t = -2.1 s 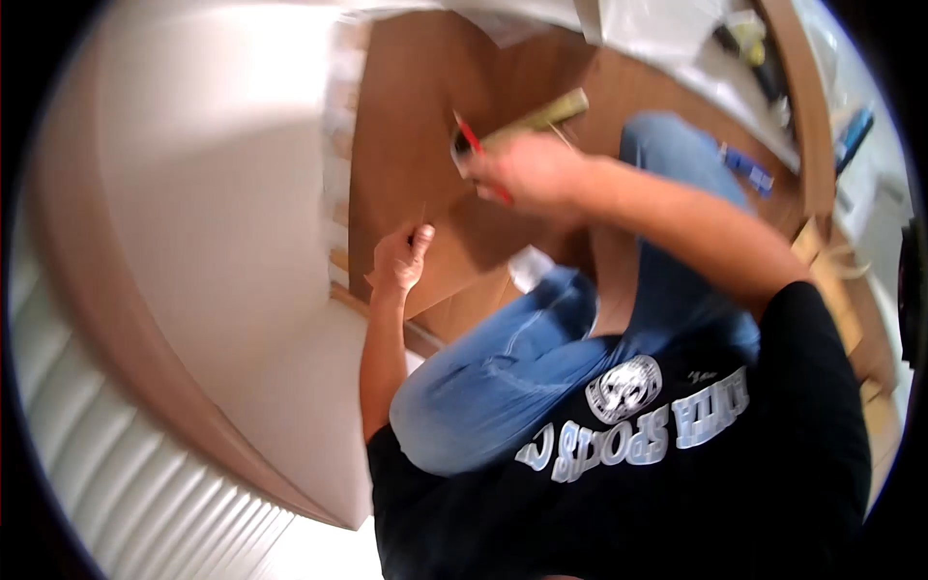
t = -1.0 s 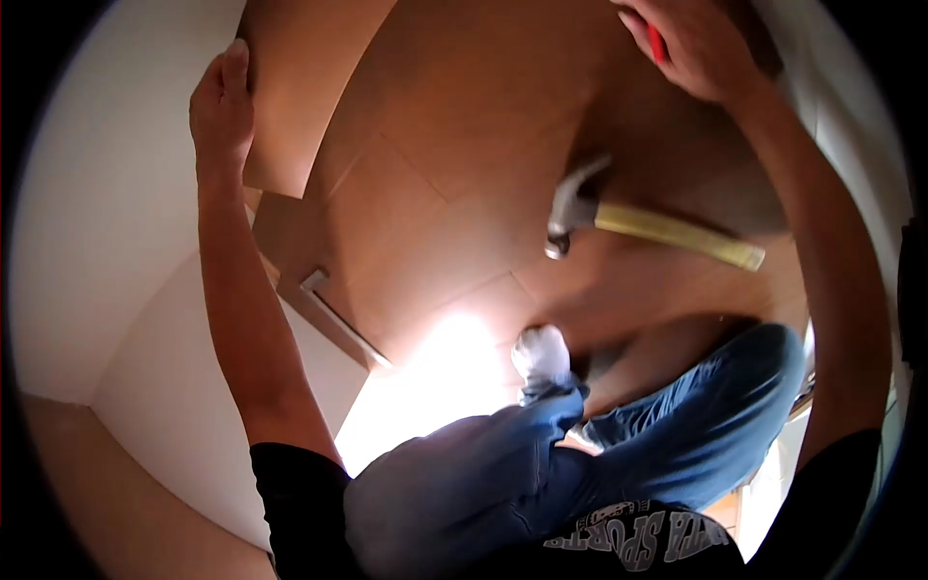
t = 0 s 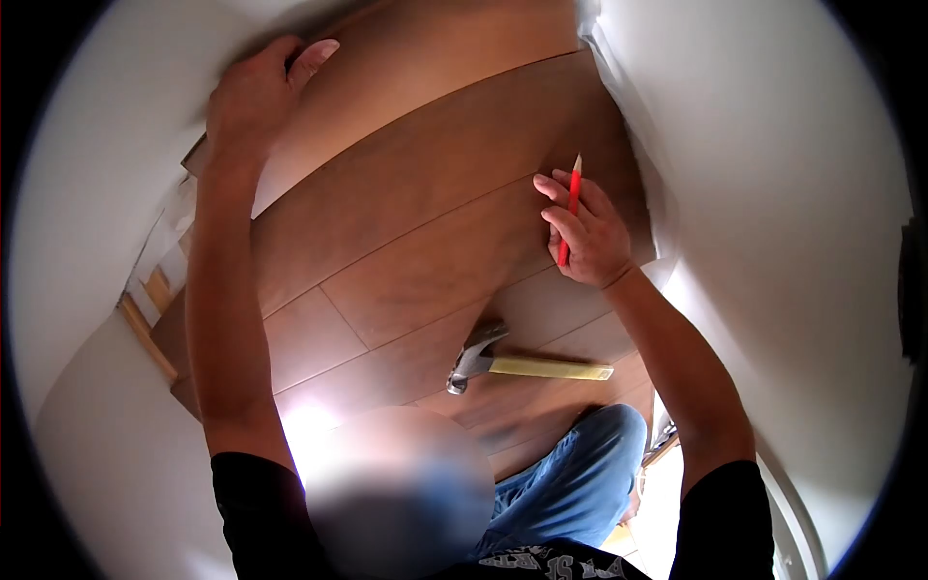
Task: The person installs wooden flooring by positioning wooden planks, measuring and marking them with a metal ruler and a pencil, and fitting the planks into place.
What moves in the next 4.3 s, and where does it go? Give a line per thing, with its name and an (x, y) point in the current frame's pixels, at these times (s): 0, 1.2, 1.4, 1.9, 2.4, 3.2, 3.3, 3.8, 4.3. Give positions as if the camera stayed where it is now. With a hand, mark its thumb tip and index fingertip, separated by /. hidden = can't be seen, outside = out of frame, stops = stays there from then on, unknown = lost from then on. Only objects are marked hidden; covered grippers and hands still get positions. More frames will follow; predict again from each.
brown wooden floor plank: (399, 65) (390, 59) (372, 71) (397, 64) (393, 76) (394, 60) (393, 69) stops
metal L-shaped square ruler: (247, 429) (247, 429) (247, 429) (247, 429) (247, 429) (247, 429) (247, 429) (247, 432) (222, 383)
left hand: (332, 42)/(292, 64) (361, 87)/(342, 57) (309, 118)/(281, 94) (245, 122)/(225, 146) (247, 125)/(233, 135) (250, 146)/(237, 156) (267, 178)/(249, 180) (239, 418)/(226, 417) (198, 332)/(175, 317)

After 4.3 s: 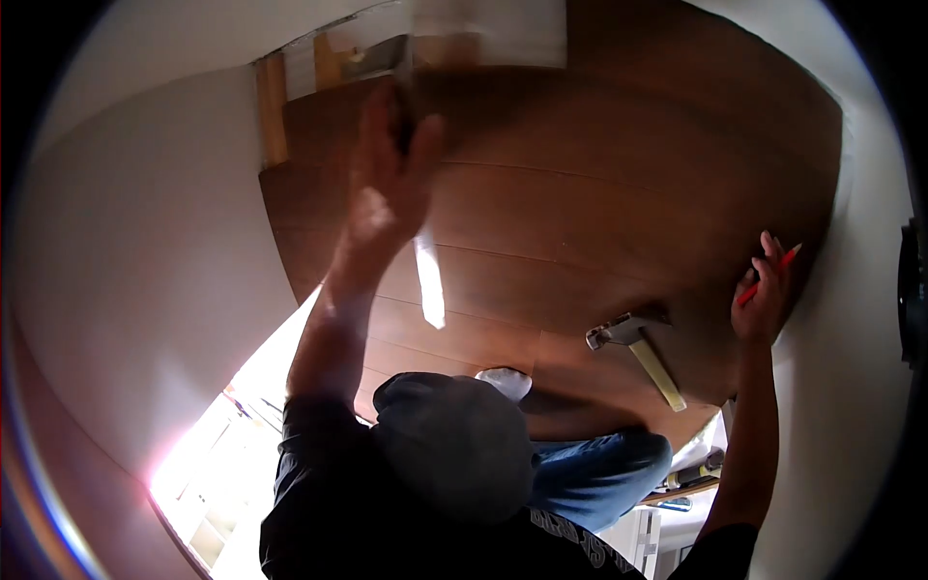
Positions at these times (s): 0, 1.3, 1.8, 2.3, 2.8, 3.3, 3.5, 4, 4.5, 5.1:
red pencil: (770, 274) (769, 274) (769, 274) (769, 274) (769, 275) (768, 274) (770, 274) (768, 272) (767, 272) (710, 249)
metal L-shaped square ruler: (416, 196) (547, 165) (546, 172) (551, 158) (551, 155) (548, 160) (547, 162) (543, 170) (542, 169) (537, 178)
left hand: (436, 123)/(405, 90) (510, 71)/(512, 40) stops
right hand: (755, 270)/(756, 257) (754, 267)/(754, 255) (752, 267)/(754, 255) (753, 266)/(754, 255) (753, 268)/(755, 256) (753, 268)/(753, 255) (753, 268)/(753, 254) (753, 269)/(752, 255) (752, 268)/(753, 254) (689, 239)/(701, 210)

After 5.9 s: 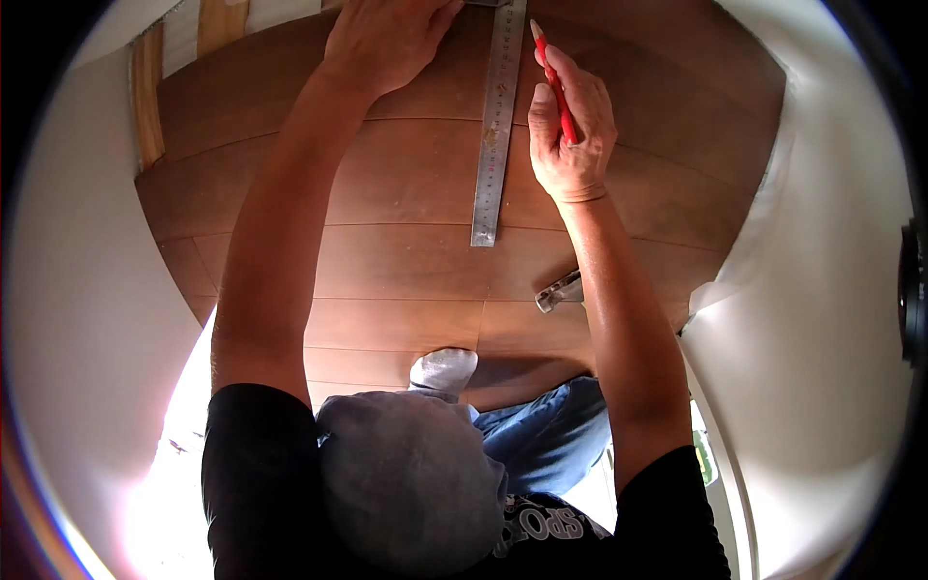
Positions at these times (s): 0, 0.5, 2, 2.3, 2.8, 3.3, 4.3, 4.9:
red pencil: (554, 81) (550, 78) (702, 237) (682, 224) (675, 223) (674, 203) (672, 164) (672, 164)
metal L-shaped square ruler: (499, 110) (498, 109) (470, 99) (447, 97) (421, 136) (453, 144) stops
left hand: (454, 4)/outside (453, 6)/outside outside outside (404, 30)/(422, 12) (505, 416)/(521, 398) (485, 389)/(482, 364) outside
right hand: (538, 86)/(547, 50) (530, 81)/(540, 47) (676, 242)/(705, 223) (669, 249)/(687, 230) (677, 250)/(688, 235) (678, 259)/(688, 251) (615, 399)/(633, 388) (620, 408)/(639, 392)

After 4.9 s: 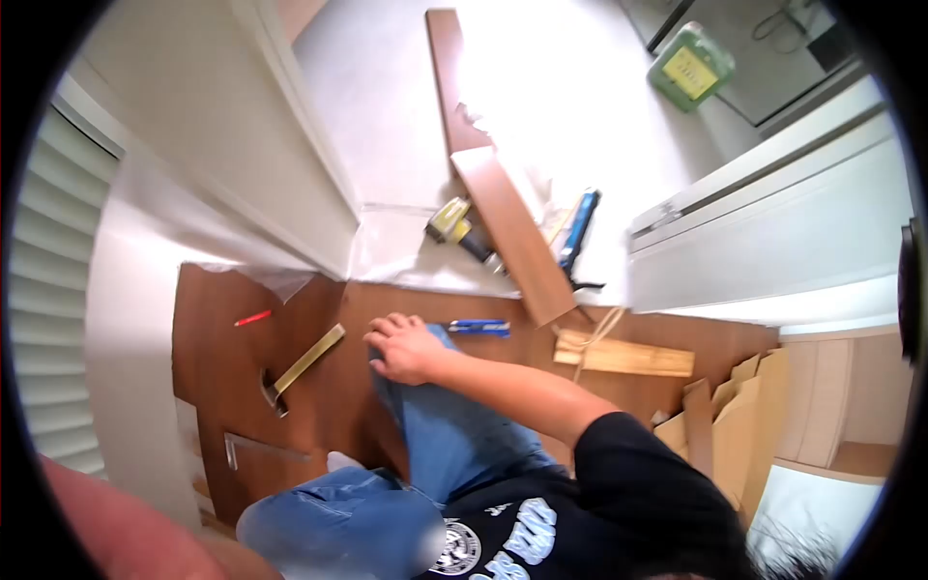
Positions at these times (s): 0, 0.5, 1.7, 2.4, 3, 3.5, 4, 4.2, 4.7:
brown wooden floor plank: (512, 235) (512, 235) (512, 235) (509, 238) (349, 416) (294, 547) (296, 547) (292, 548) (302, 544)
left hand: (159, 492)/(139, 477) (182, 519)/(143, 483) unknown

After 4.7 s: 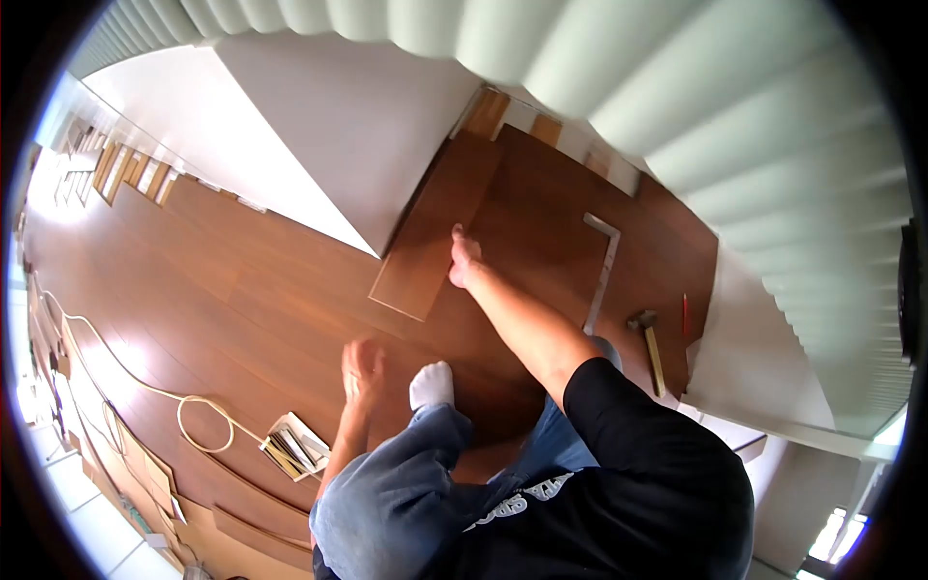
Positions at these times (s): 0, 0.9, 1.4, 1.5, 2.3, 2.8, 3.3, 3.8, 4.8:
red pencil: (686, 316) (686, 316) (685, 304) (689, 312) (626, 239) (678, 256) (592, 229) (577, 212) hidden
metal L-shaped square ruler: (603, 275) (603, 275) (603, 275) (603, 275) (603, 286) (607, 245) (526, 187) (508, 176) (500, 178)
brown wooden floor plank: (439, 225) (389, 315) (442, 288) stops
left hand: (382, 353)/(368, 339) (351, 384)/(345, 331) (366, 400)/(363, 367) (369, 420)/(365, 388) (421, 371)/(424, 346) (483, 265)/(490, 248) (479, 182)/(482, 162) (477, 178)/(473, 157) (471, 174)/(471, 154)
right hand: (456, 223)/(454, 237) (626, 341)/(624, 334) (674, 308)/(678, 307) (681, 307)/(688, 305) (605, 239)/(616, 219) (655, 223)/(654, 221) (576, 184)/(581, 194) (551, 176)/(555, 185) (551, 177)/(563, 175)

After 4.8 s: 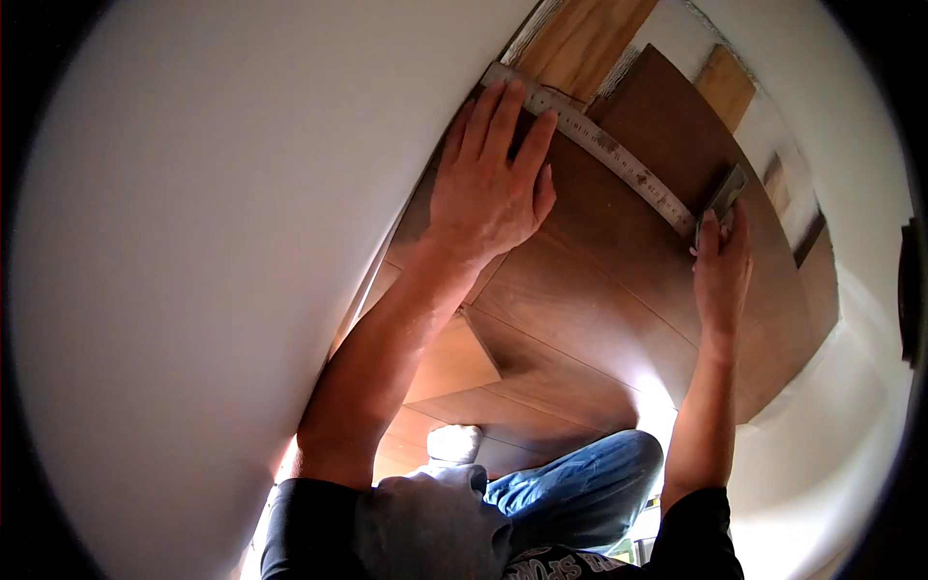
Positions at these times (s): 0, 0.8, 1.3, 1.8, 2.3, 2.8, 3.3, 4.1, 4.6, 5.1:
red pencil: hidden hidden hidden (664, 164) (663, 196) (672, 174) (657, 176) (656, 180) (655, 181) (696, 195)
right hand: (709, 213)/(728, 201) (711, 209)/(731, 192) (715, 216)/(734, 202) (646, 148)/(638, 136) (667, 155)/(669, 116) (627, 143)/(627, 127) (615, 147)/(623, 142) (618, 151)/(622, 146) (616, 152)/(620, 147) (663, 153)/(670, 137)

